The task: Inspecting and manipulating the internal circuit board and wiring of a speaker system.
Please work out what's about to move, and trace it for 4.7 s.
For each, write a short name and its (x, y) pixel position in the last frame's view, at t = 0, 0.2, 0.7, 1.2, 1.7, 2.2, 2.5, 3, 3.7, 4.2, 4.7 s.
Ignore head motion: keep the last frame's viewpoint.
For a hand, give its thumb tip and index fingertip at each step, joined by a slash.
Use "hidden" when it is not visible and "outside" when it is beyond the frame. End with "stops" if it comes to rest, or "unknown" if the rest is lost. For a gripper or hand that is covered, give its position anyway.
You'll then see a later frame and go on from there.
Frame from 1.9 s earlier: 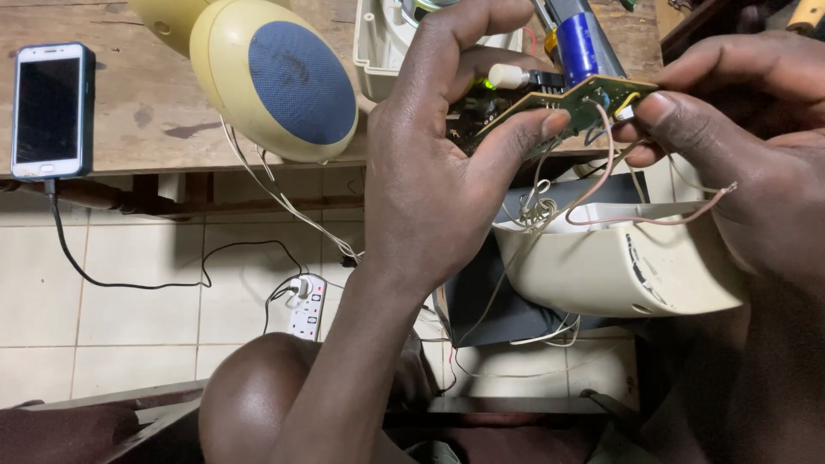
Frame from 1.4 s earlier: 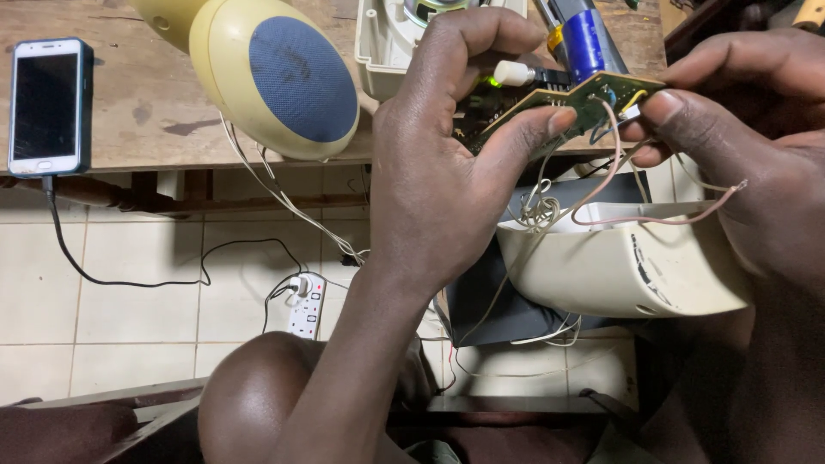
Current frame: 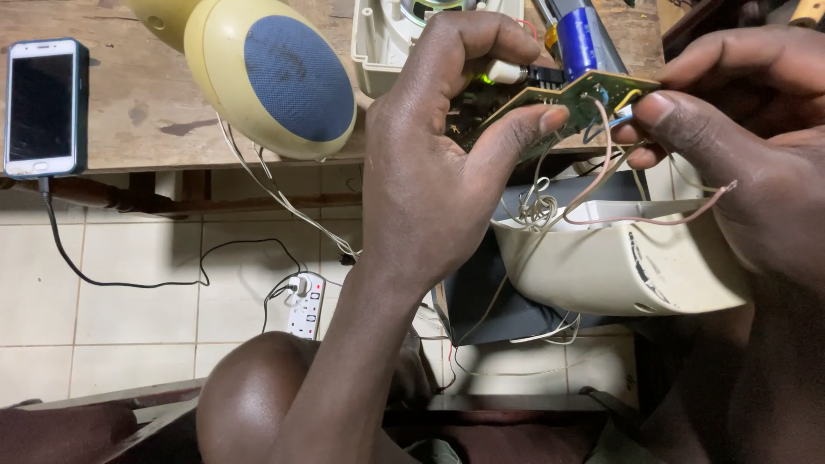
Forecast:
left hand: (558, 107)/(530, 53) (557, 104)/(529, 50) (561, 104)/(523, 47) (573, 96)/(486, 44) (564, 80)/(508, 64) (570, 77)/(505, 43) (565, 76)/(515, 50) (567, 81)/(512, 51) (572, 80)/(506, 44) (569, 84)/(502, 43) (566, 92)/(502, 37)

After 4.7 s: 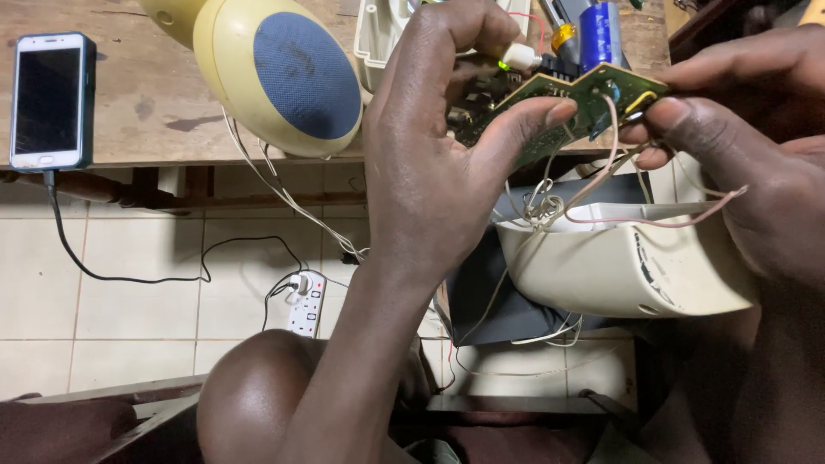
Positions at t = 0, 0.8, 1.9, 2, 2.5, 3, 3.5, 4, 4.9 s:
left hand: (575, 92)/(513, 36) (487, 77)/(486, 79) (487, 83)/(494, 83) (487, 84)/(496, 77) (490, 82)/(497, 69) (491, 66)/(480, 96) (490, 66)/(487, 102) (474, 105)/(474, 108) (475, 74)/(459, 139)
right hand: (657, 95)/(672, 71) (672, 87)/(697, 64) (671, 87)/(698, 61) (670, 88)/(697, 63) (676, 87)/(705, 61) (674, 88)/(697, 62) (676, 86)/(702, 62) (686, 84)/(704, 62) (685, 83)/(705, 59)

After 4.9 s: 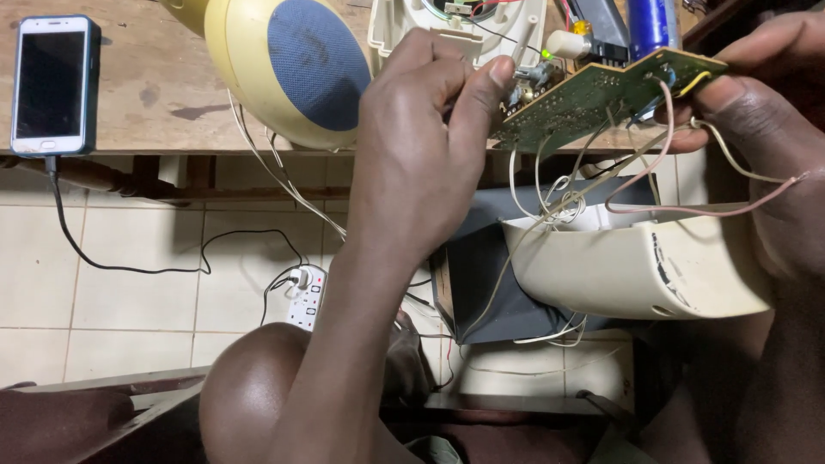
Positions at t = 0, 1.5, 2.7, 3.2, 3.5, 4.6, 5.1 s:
left hand: (502, 62)/(479, 130) (478, 92)/(473, 144) (478, 81)/(455, 144) (479, 59)/(483, 90) (496, 92)/(488, 102) (510, 90)/(517, 88) (520, 85)/(525, 75)

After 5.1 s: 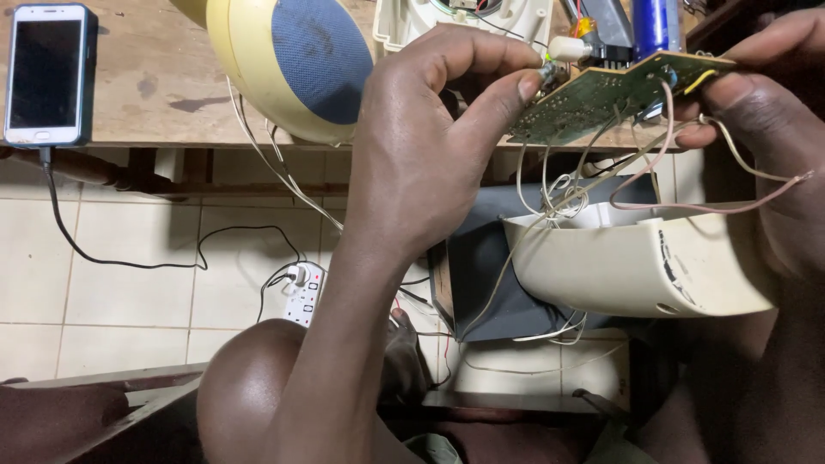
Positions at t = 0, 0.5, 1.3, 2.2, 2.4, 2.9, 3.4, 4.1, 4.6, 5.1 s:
circuit board with blue capacitor and wires: (608, 93) (609, 90) (603, 96) (599, 85) (579, 88) (577, 91) (593, 106) (573, 112) (565, 114) (568, 108)
left hand: (530, 78)/(536, 68) (539, 68)/(537, 73) (556, 114)/(570, 11) (565, 81)/outside (551, 77)/outside (546, 79)/outside (569, 119)/(610, 5) (510, 161)/(570, 110) (464, 178)/(551, 128) (488, 151)/(545, 135)
right hand: (714, 79)/(741, 57) (714, 75)/(738, 56) (706, 89)/(730, 64) (690, 78)/(717, 46) (700, 75)/(723, 51) (715, 68)/(751, 44) (677, 84)/(695, 38) (633, 131)/(630, 109) (629, 141)/(606, 129) (611, 141)/(586, 144)

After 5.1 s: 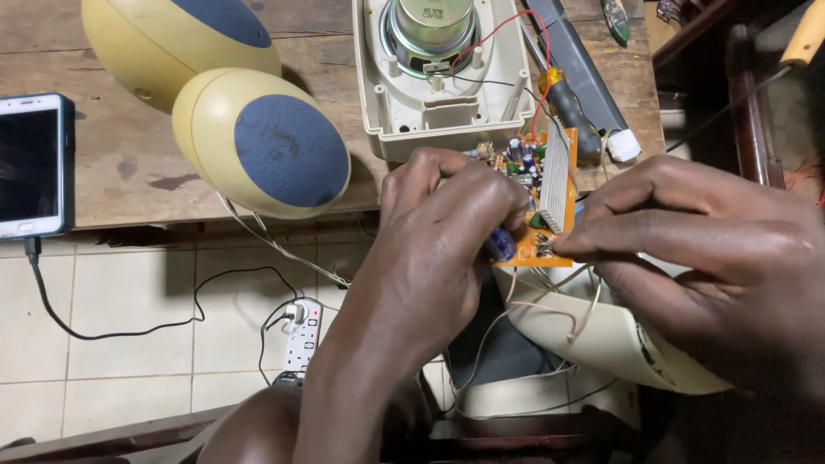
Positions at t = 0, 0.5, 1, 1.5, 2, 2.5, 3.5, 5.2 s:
circuit board with blue capacitor and wires: (531, 200) (536, 197) (538, 184) (539, 174) (540, 179) (535, 179) (543, 221) (526, 210)
left hand: (458, 236)/(509, 230) (482, 227)/(510, 226) (472, 237)/(498, 197) (501, 232)/(489, 184) (530, 233)/(497, 191) (515, 232)/(505, 187) (520, 246)/(534, 203) (506, 243)/(515, 196)
right hand: (576, 232)/(551, 237) (571, 231)/(566, 220) (576, 242)/(612, 201) (587, 231)/(596, 229) (579, 264)/(587, 250) (586, 247)/(595, 239) outside unknown

